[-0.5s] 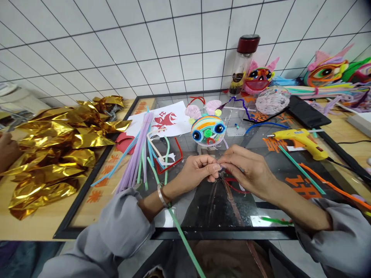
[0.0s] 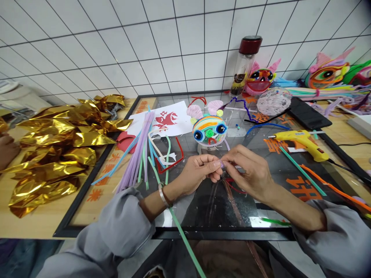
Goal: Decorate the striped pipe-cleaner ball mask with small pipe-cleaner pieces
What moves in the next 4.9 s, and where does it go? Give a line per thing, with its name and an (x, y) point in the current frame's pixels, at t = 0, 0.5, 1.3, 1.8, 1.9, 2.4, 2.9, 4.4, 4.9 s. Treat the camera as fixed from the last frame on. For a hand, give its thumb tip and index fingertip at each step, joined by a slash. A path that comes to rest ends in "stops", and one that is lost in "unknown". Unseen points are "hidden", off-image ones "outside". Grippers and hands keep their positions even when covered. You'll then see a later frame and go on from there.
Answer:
small lilac pipe-cleaner coil: (222, 164) (222, 166) (218, 161) (219, 161) (219, 160) (217, 158) (218, 159) stops
yellow hot glue gun: (299, 138) (299, 138) (295, 137) (294, 128) (294, 126) (266, 142) (264, 145) stops
left hand: (223, 163)/(219, 170) (222, 164)/(218, 170) (221, 160)/(215, 164) (221, 160)/(216, 164) (221, 159)/(216, 163) (218, 158)/(215, 162) (220, 159)/(217, 164) stops
right hand: (226, 162)/(221, 164) (225, 166)/(221, 168) (287, 141)/(306, 140) unknown

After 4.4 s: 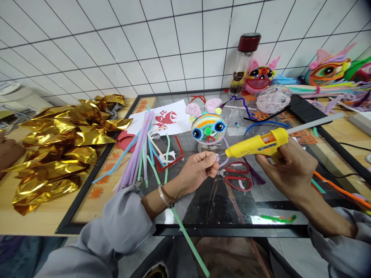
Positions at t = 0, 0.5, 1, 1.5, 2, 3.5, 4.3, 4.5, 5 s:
yellow hot glue gun: (261, 144) (261, 145) (264, 145) (262, 145) (268, 139) stops
right hand: (258, 151)/(270, 159) (259, 151)/(269, 159) (262, 151)/(277, 163) (261, 151)/(272, 161) (265, 148)/(283, 159) (222, 155)/(216, 157) (220, 157)/(215, 160) stops

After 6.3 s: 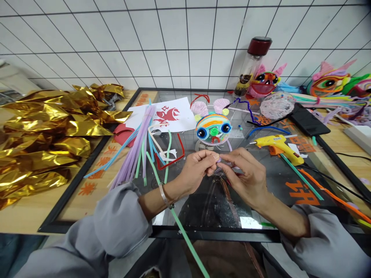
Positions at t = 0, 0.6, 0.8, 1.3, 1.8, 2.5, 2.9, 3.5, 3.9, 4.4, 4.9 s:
right hand: (220, 164)/(219, 160) (222, 162)/(221, 161) (223, 162)/(222, 160) (225, 163)/(220, 161) (225, 163)/(221, 164) (222, 164)/(221, 160) (223, 163)/(221, 163) (226, 161)/(220, 160) (224, 161)/(221, 163) (223, 164)/(222, 168) (224, 158)/(223, 161)

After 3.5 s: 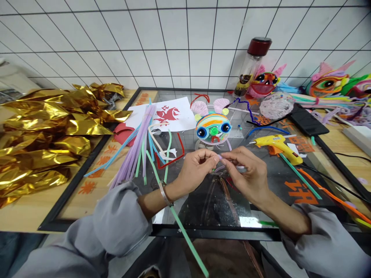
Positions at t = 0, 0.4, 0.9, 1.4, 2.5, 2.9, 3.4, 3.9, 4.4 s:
small lilac pipe-cleaner coil: (220, 158) (221, 159) (221, 163) (221, 157) (220, 156) (224, 136) (222, 130) (218, 145) (219, 152)
left hand: (219, 157)/(217, 164) (220, 160)/(218, 165) (221, 162)/(216, 169) (222, 161)/(218, 166) (221, 160)/(217, 166) (206, 143)/(203, 140) (200, 135)/(199, 126) (210, 146)/(210, 141) (217, 154)/(218, 154)
right hand: (225, 161)/(220, 159) (223, 160)/(220, 162) (222, 163)/(222, 167) (223, 157)/(223, 160) (223, 159)/(221, 163) (225, 138)/(226, 143) (222, 129)/(224, 136) (220, 144)/(220, 150) (220, 153)/(219, 159)

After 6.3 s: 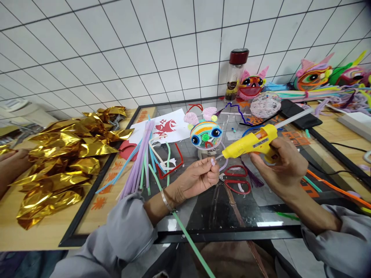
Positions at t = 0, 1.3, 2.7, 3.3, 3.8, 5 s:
small lilac pipe-cleaner coil: (213, 161) (212, 164) (212, 164) (213, 161) (209, 153) (217, 129)
yellow hot glue gun: (254, 142) (254, 146) (255, 148) (266, 138) (264, 145) (264, 145)
left hand: (215, 164)/(213, 165) (217, 168)/(212, 168) (216, 167)/(210, 168) (215, 162)/(212, 164) (209, 155)/(208, 157) (209, 151)/(192, 128)
right hand: (251, 152)/(262, 148) (253, 155)/(262, 152) (256, 155)/(262, 152) (263, 145)/(272, 143) (244, 152)/(243, 151) (219, 129)/(221, 131)

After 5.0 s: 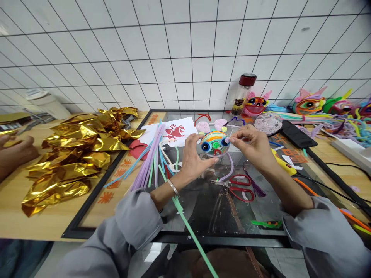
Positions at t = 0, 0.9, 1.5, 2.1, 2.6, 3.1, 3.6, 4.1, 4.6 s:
small lilac pipe-cleaner coil: (228, 139) (222, 143) (222, 145) (226, 143) (223, 147) (229, 145) (224, 149) stops
left hand: (217, 158)/(204, 136) (214, 156)/(210, 139) (214, 156)/(210, 140) stops
right hand: (230, 139)/(231, 141) (226, 144)/(225, 146) (224, 144)/(226, 145) (227, 143)/(229, 138) (226, 145)/(226, 138) (230, 145)/(228, 140) (226, 149)/(227, 152) (228, 149)/(230, 154) (229, 149)/(230, 153)

